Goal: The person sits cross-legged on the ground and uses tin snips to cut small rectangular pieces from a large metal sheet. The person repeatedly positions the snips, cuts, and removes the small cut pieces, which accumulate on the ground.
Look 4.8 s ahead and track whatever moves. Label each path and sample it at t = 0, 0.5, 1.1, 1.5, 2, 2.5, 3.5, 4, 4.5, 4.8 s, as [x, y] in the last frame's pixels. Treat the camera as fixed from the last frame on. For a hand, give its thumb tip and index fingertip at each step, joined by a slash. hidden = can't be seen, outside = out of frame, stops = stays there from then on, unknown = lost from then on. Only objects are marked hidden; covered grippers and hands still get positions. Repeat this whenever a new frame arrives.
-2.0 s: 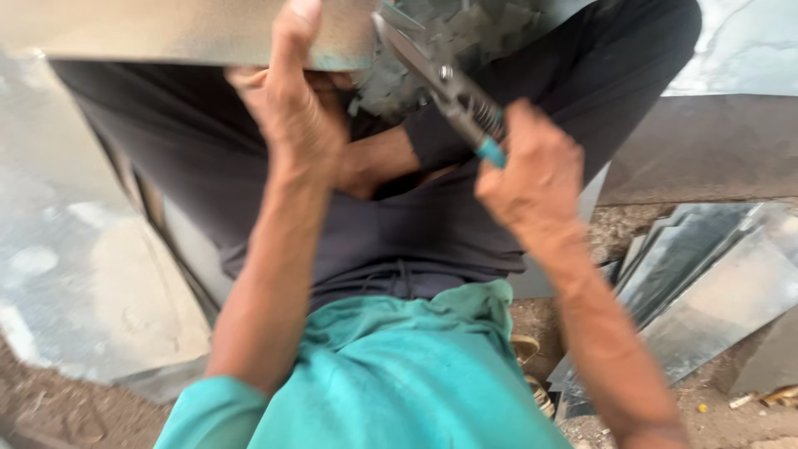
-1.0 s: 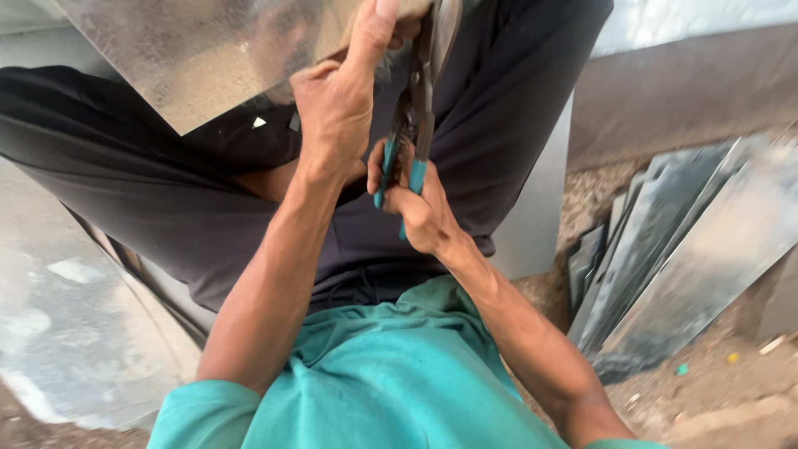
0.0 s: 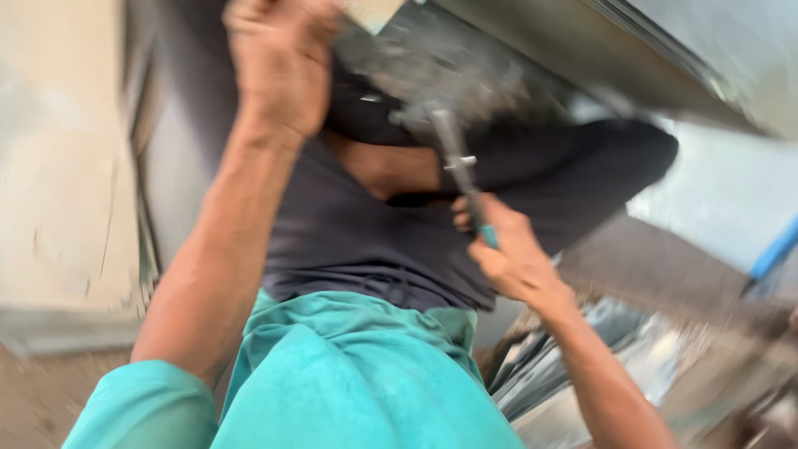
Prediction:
tin snips with teal handles: [460, 168] [439, 73] [519, 122] [486, 182] [434, 144] [467, 190] [475, 127] [471, 105] [546, 216] [521, 209]
galvanized metal sheet: [368, 10] outside outside [509, 38] [567, 72] [573, 38] outside outside outside [561, 50]
left hand: outside [345, 18]/[338, 18] [453, 74]/[446, 12] outside/[325, 21] [406, 71]/[372, 35] outside [366, 65]/[366, 35] [358, 75]/[317, 68] outside [533, 56]/[530, 48]
right hand: [478, 243]/[461, 204] [474, 162]/[450, 121] [517, 200]/[510, 190] [485, 259]/[472, 229] [440, 225]/[425, 194] [465, 252]/[461, 250] [523, 205]/[496, 175] [535, 155]/[524, 150] [550, 269]/[543, 268] [519, 272]/[503, 253]

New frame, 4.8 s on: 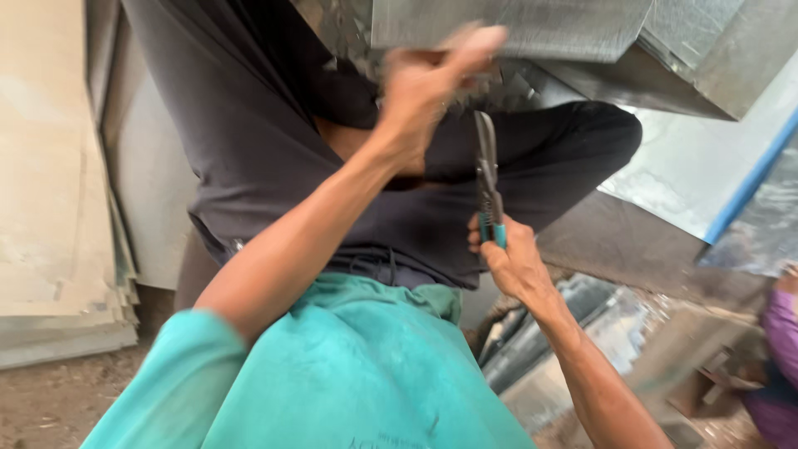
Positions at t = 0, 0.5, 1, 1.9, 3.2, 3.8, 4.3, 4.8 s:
tin snips with teal handles: [487, 185] [449, 131] [459, 146] [496, 189] [447, 137] [452, 169] [497, 194] [494, 174]
galvanized metal sheet: [511, 25] [509, 41] [477, 37] [428, 31] [438, 18] [447, 25] [508, 12] outside
left hand: [485, 30]/[484, 25] [392, 41]/[396, 42] unknown
right hand: [489, 244]/[474, 228] [463, 200]/[451, 181] [481, 210]/[470, 200] [468, 248]/[461, 231] [481, 222]/[438, 169] [470, 227]/[466, 222] [456, 240]/[455, 196] [466, 222]/[462, 212]

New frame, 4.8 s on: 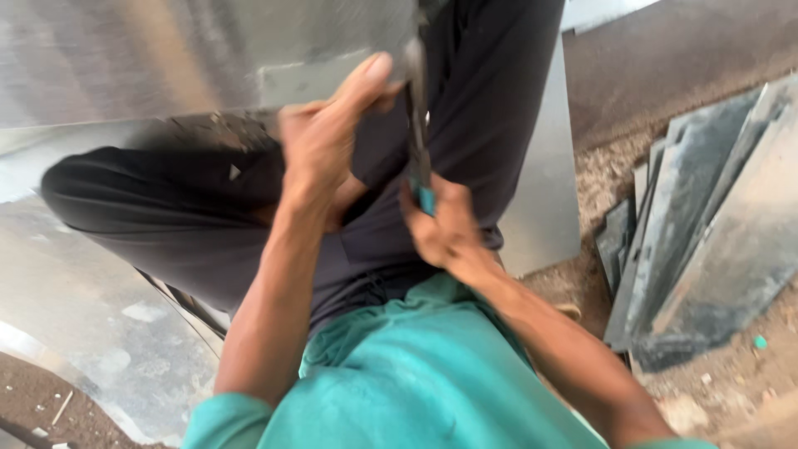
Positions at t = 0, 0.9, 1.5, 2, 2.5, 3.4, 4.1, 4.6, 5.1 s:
tin snips with teal handles: [419, 137] [425, 143] [423, 132] [428, 134] [412, 149] [403, 142] [342, 197] [346, 187] [424, 179]
galvanized metal sheet: [206, 52] [60, 314] [97, 333] [73, 343] [145, 364] stops
galvanized metal sheet: outside outside outside outside outside hidden outside [337, 3] [272, 134]
left hand: [371, 71]/[374, 68] outside [193, 327]/[138, 349] [72, 286]/[37, 280] outside unknown
right hand: [423, 201]/[416, 193] [443, 195]/[439, 190] [448, 187]/[438, 181] [445, 191]/[440, 185] [436, 201]/[435, 194] [434, 199]/[432, 188] [387, 264]/[363, 236] [388, 235]/[384, 231] [433, 261]/[407, 218]

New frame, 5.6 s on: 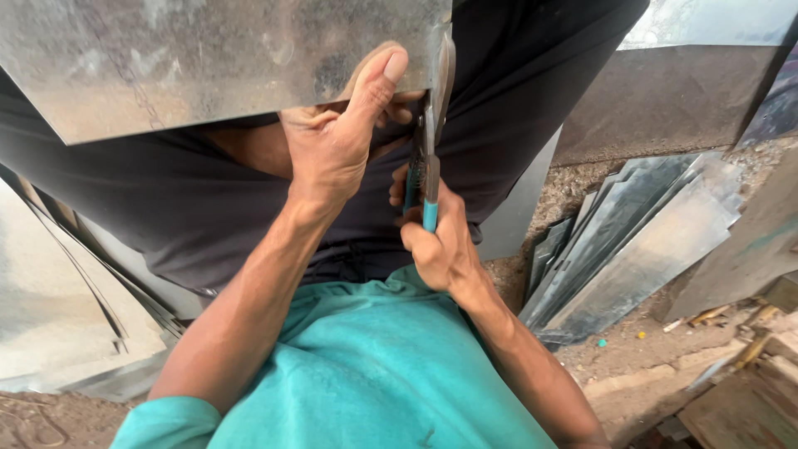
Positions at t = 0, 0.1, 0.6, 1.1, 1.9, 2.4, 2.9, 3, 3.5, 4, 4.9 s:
tin snips with teal handles: [429, 143] [430, 136] [431, 141] [440, 135] [465, 132] [467, 128] [333, 145] [303, 138] [392, 123] [389, 176] [418, 158]
galvanized metal sheet: [224, 56] [224, 58] [171, 19] outside [263, 16] [284, 35] outside outside outside outside outside
left hand: [395, 79]/[395, 59] [394, 75]/[396, 57] [382, 13]/[371, 31] [356, 48]/[337, 42] [448, 64]/[447, 43] [464, 56]/[472, 41] [148, 143]/[49, 67] [164, 135]/[67, 61] [262, 130]/[234, 65] [191, 93]/[172, 66] outside
right hand: [413, 231]/[400, 185] [408, 217]/[399, 197] [438, 208]/[437, 199] [431, 208]/[426, 204] [432, 215]/[420, 194] [431, 212]/[420, 201] [392, 226]/[350, 184] [368, 222]/[323, 178] [452, 198]/[433, 176] [425, 256]/[398, 217] [439, 221]/[434, 216]

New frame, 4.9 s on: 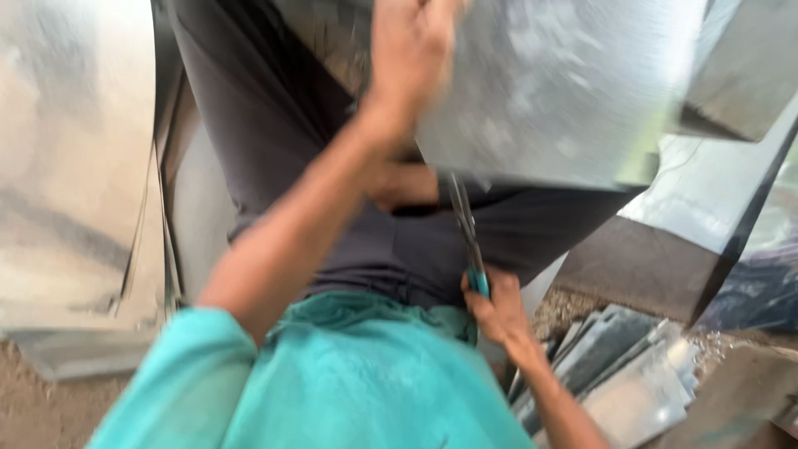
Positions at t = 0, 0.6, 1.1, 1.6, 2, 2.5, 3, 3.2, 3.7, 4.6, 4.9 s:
tin snips with teal handles: [469, 237] [467, 210] [463, 165] [499, 203] [509, 243] [486, 204] [485, 212] [539, 244] [517, 234] [468, 201] [470, 202]
galvanized metal sheet: [555, 87] [552, 59] [528, 47] [530, 66] [527, 109] [523, 112] [494, 109] [485, 108] [459, 109] [473, 90] [468, 88]
left hand: outside/[448, 17] [392, 99]/[393, 94] [388, 138]/[360, 132] [390, 24]/[383, 54] [512, 131]/[512, 136] [437, 144]/[439, 135] unknown
right hand: [471, 293]/[466, 288] [488, 266]/[476, 254] [507, 215]/[482, 200] [522, 257]/[519, 254] [512, 296]/[498, 285] [500, 264]/[489, 247] [510, 265]/[504, 264] [510, 295]/[504, 269] [489, 290]/[479, 277] [490, 277]/[460, 226] [489, 261]/[480, 253]

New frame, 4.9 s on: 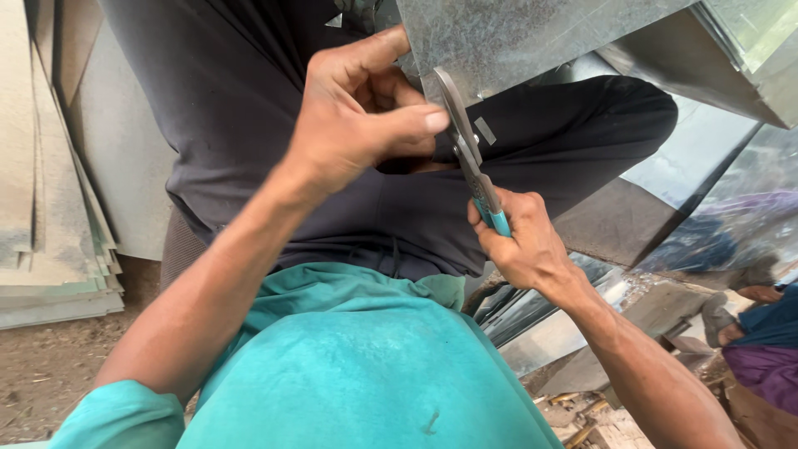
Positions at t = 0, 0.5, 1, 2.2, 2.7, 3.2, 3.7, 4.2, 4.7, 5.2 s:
tin snips with teal handles: [471, 160] [492, 203] [521, 192] [488, 160] [493, 160] [488, 163] [450, 152] [445, 141] [495, 168] [500, 175]
galvanized metal sheet: [524, 35] [496, 40] [541, 34] [58, 3] outside [21, 139] stops
galvanized metal sheet: [754, 27] [754, 27] [754, 27] [754, 27] [754, 27] outside outside outside outside [326, 21]
left hand: [433, 116]/[438, 38] [454, 72]/[447, 77] [572, 142]/[570, 127] outside [39, 109]/outside unknown
right hand: [485, 230]/[475, 219] [467, 254]/[461, 246] [476, 246]/[480, 206] [471, 211]/[467, 203] [477, 208]/[471, 200] [470, 218]/[470, 210] [448, 236]/[425, 202] [445, 217]/[431, 203] [471, 243]/[456, 204] [465, 254]/[461, 195]

